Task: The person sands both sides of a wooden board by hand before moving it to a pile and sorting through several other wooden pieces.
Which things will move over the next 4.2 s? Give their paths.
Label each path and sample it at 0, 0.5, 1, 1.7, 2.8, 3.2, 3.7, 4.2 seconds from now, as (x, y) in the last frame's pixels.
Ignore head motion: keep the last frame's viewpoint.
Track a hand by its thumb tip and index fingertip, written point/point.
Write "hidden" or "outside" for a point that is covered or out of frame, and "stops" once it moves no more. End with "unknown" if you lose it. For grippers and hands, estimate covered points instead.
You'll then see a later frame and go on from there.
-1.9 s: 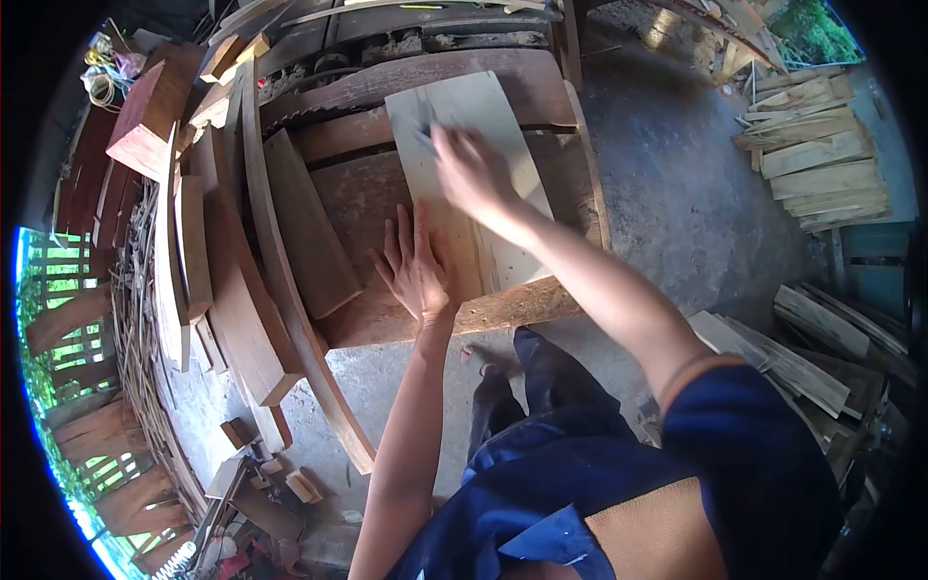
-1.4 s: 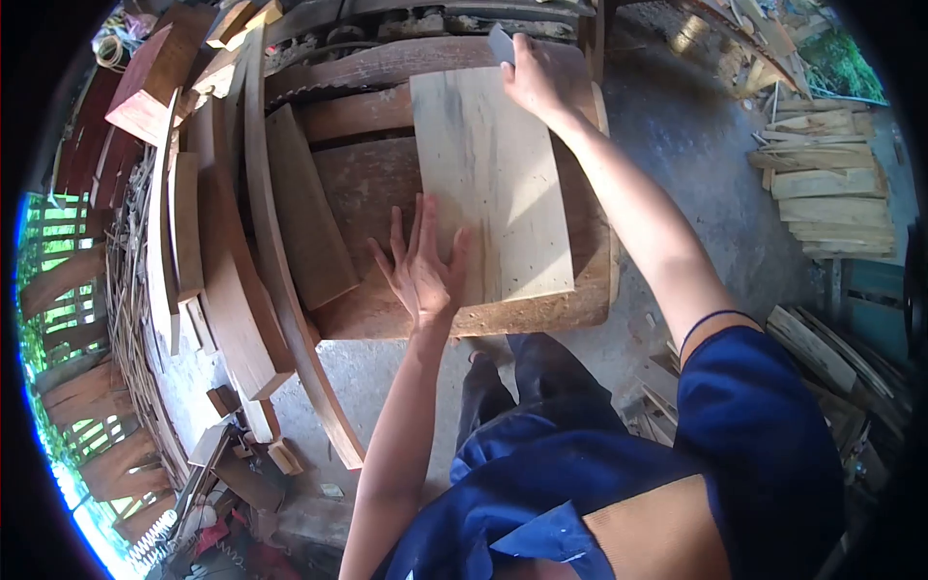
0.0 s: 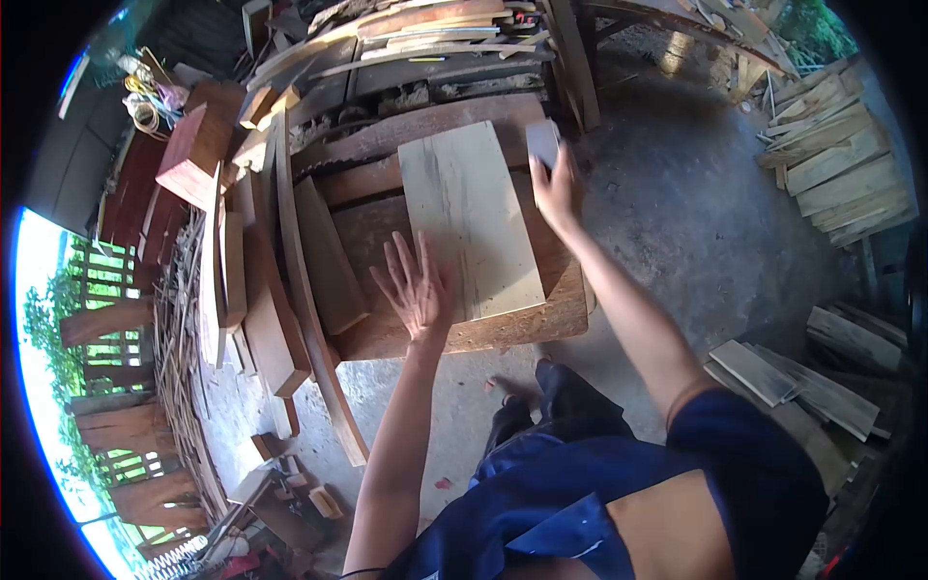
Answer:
pale wooden board with dark streaks: (468, 220) (453, 222) (450, 220) (468, 189) (471, 220) (449, 215) (445, 215) (442, 218)
folded grey sandpaper: (542, 142) (574, 200) (554, 205) (560, 207) (528, 180) (490, 245) (433, 149) (402, 127)
left hand: (449, 264)/(419, 232) (515, 283)/(476, 218) (454, 257)/(388, 221) (446, 237)/(444, 163) (466, 264)/(417, 245) (427, 241)/(389, 229) (410, 244)/(389, 223) (414, 255)/(394, 228)
right hand: (533, 157)/(554, 140) (562, 216)/(582, 211) (548, 223)/(566, 206) (553, 219)/(569, 198) (526, 192)/(545, 178) (502, 263)/(500, 235) (443, 167)/(443, 150) (412, 143)/(415, 130)

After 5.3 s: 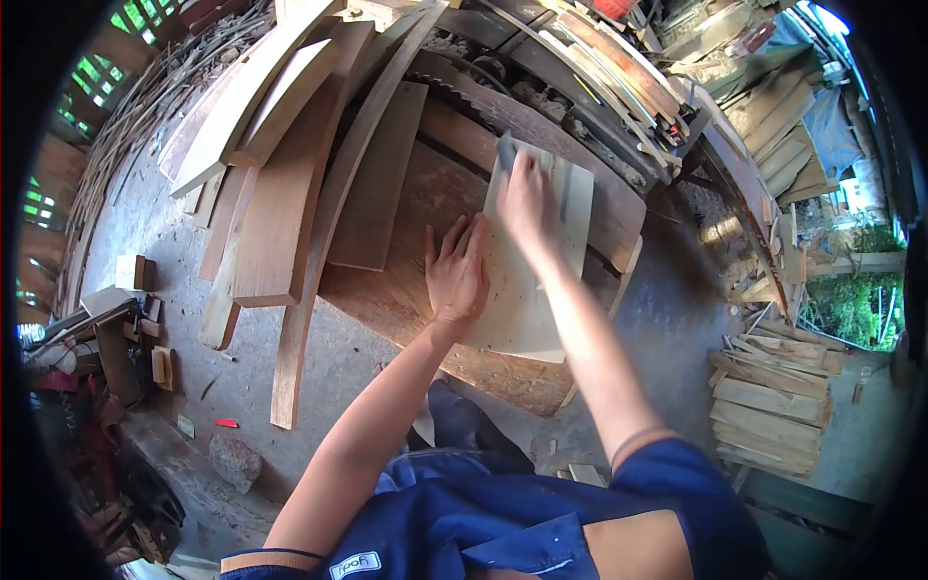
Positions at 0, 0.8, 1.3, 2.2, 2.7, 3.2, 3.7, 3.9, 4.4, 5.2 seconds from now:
folded grey sandpaper: (508, 154) (524, 193) (514, 275) (478, 276) (501, 285) (532, 327) (559, 317) (573, 247) (545, 264) (535, 120)
left hand: (477, 255)/(479, 214) (473, 260)/(474, 215) (490, 308)/(462, 256) (476, 349)/(464, 287) (472, 349)/(463, 289) (499, 271)/(480, 228) (495, 268)/(482, 228) (496, 269)/(483, 229) (491, 267)/(472, 225) (488, 268)/(471, 228)
right hand: (505, 176)/(520, 157) (520, 211)/(537, 188) (509, 293)/(530, 276) (472, 294)/(495, 273) (498, 298)/(517, 278) (530, 344)/(554, 318) (552, 335)/(575, 310) (573, 259)/(590, 241) (542, 282)/(560, 253) (531, 138)/(544, 125)

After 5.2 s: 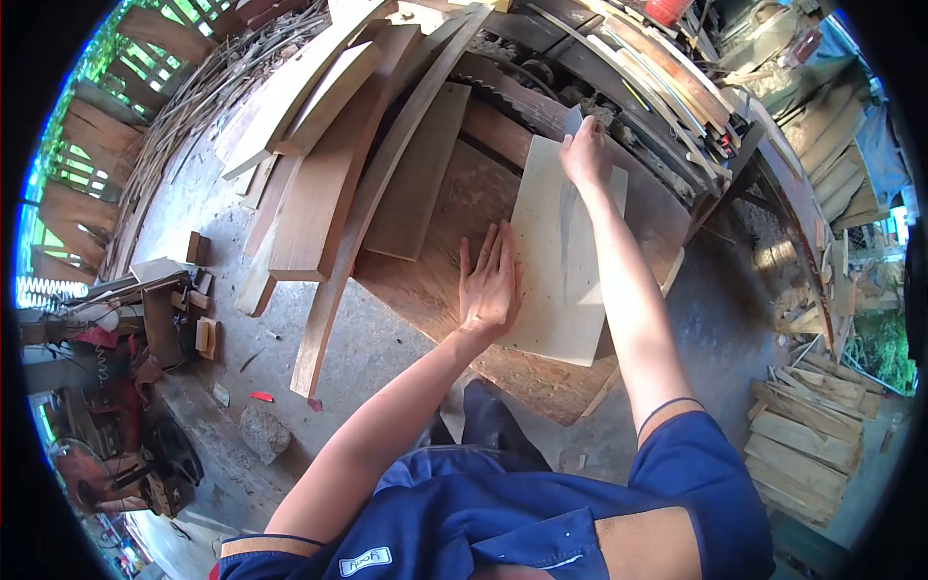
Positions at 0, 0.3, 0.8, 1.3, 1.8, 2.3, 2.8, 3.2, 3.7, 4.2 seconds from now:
pale wooden board with dark streaks: (563, 246) (564, 244) (564, 245) (563, 251) (570, 271) (238, 62) (249, 57) (295, 76) (276, 87) (276, 87)
folded grey sandpaper: (574, 122) (547, 212) (540, 204) (640, 261) (635, 304) (612, 295) (598, 300) (588, 290) (612, 291) (648, 355)
left hand: (518, 266)/(504, 225) (517, 267)/(503, 224) (517, 263)/(503, 223) (524, 267)/(497, 225) (556, 319)/(546, 260) (183, 190)/(149, 134) (224, 114)/(223, 93) (272, 104)/(275, 74) (334, 110)/(329, 62) (667, 383)/(630, 328)
right hand: (571, 140)/(584, 128) (545, 233)/(563, 205) (538, 219)/(553, 195) (630, 266)/(642, 260) (621, 306)/(646, 289) (605, 302)/(614, 292) (584, 304)/(612, 298) (577, 294)/(609, 286) (591, 305)/(619, 300) (647, 382)/(648, 348)

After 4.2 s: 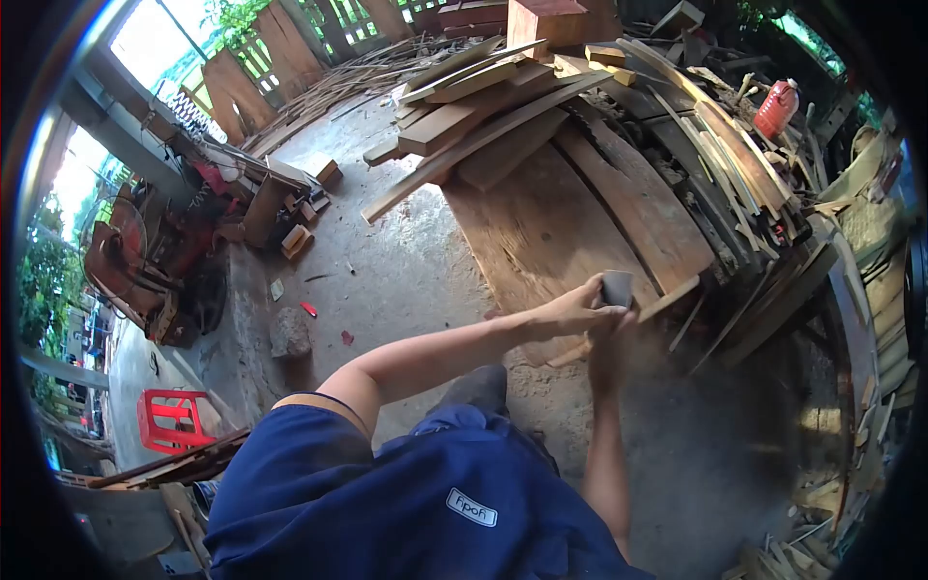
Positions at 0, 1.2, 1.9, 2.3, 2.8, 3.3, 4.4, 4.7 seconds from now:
folded grey sandpaper: (616, 290) (601, 220) hidden hidden hidden hidden hidden hidden
left hand: (624, 312)/(611, 275) (564, 304)/(528, 283) (337, 345)/(328, 329) (298, 262)/(296, 250) (276, 190)/(277, 188) (289, 131)/(292, 130) (330, 63)/(331, 66) (352, 52)/(351, 56)
right hand: (606, 304)/(622, 296) (603, 250)/(610, 213) (575, 233)/(582, 211) (440, 72)/(440, 52) (315, 55)/(309, 53) (336, 85)/(338, 84) (396, 46)/(398, 47) (413, 55)/(415, 57)

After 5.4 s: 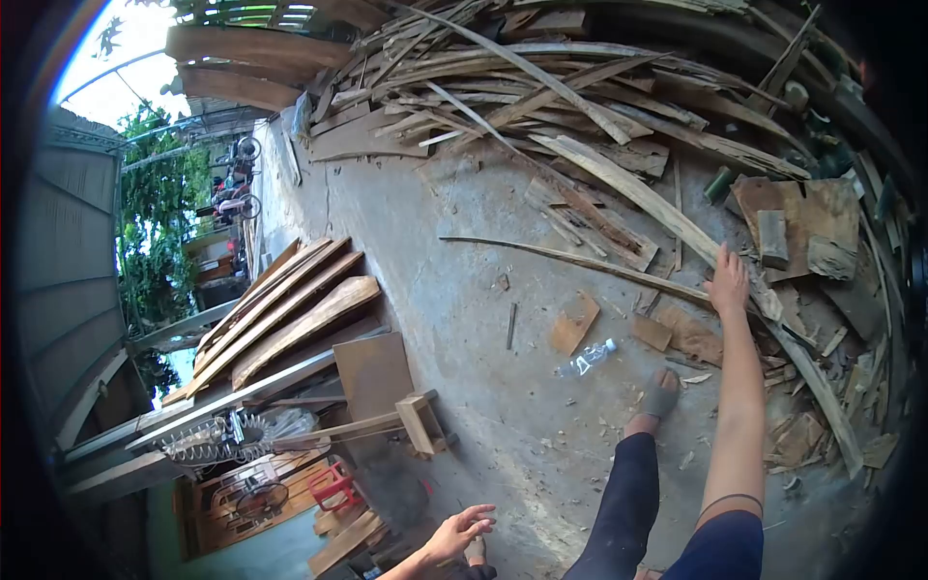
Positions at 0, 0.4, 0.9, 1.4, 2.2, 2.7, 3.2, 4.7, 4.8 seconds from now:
long weathered wood strip with pointed end: (710, 254) (666, 363) (366, 531) (212, 440) (179, 354) (184, 281) (203, 158) (597, 42) (597, 42)
left hand: (489, 522)/(493, 509) (481, 533)/(491, 516) (257, 511)/(300, 466) (189, 413)/(201, 401) (184, 347)/(192, 338) (155, 288)/(160, 280) (173, 167)/(187, 156) (267, 256)/(289, 243) (286, 268)/(303, 261)
right hand: (713, 281)/(726, 247) (698, 391)/(706, 364) (531, 572)/(531, 554) (274, 474)/(268, 451) (205, 355)/(184, 335) (234, 267)/(223, 245) (232, 126)/(224, 99) (354, 426)/(366, 426) (366, 443)/(377, 442)

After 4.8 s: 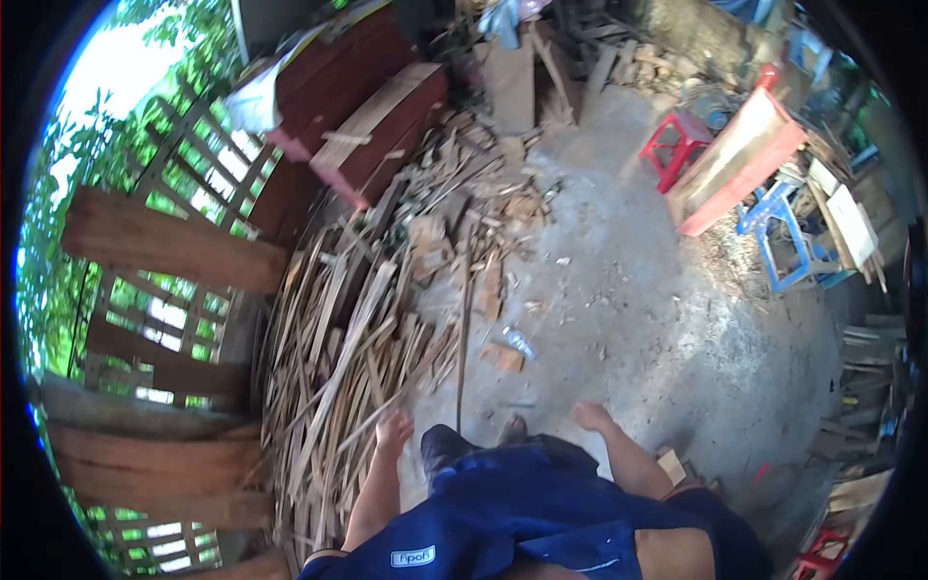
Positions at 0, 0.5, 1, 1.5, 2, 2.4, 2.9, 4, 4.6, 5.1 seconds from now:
left hand: (399, 411)/(400, 407) (468, 392)/(467, 390) (584, 199)/(581, 196) (579, 178)/(578, 182) (595, 124)/(595, 125) (584, 85)/(586, 85) (610, 56)/(610, 59) (636, 31)/(635, 33) (628, 37)/(627, 40) (641, 37)/(640, 40)
right hand: (573, 415)/(574, 412) (618, 412)/(616, 409) (692, 266)/(691, 265) (678, 290)/(676, 295) (676, 106)/(674, 105) (680, 127)/(680, 133) (670, 101)/(671, 105) (679, 69)/(680, 73) (680, 52)/(680, 56) (678, 53)/(678, 55)

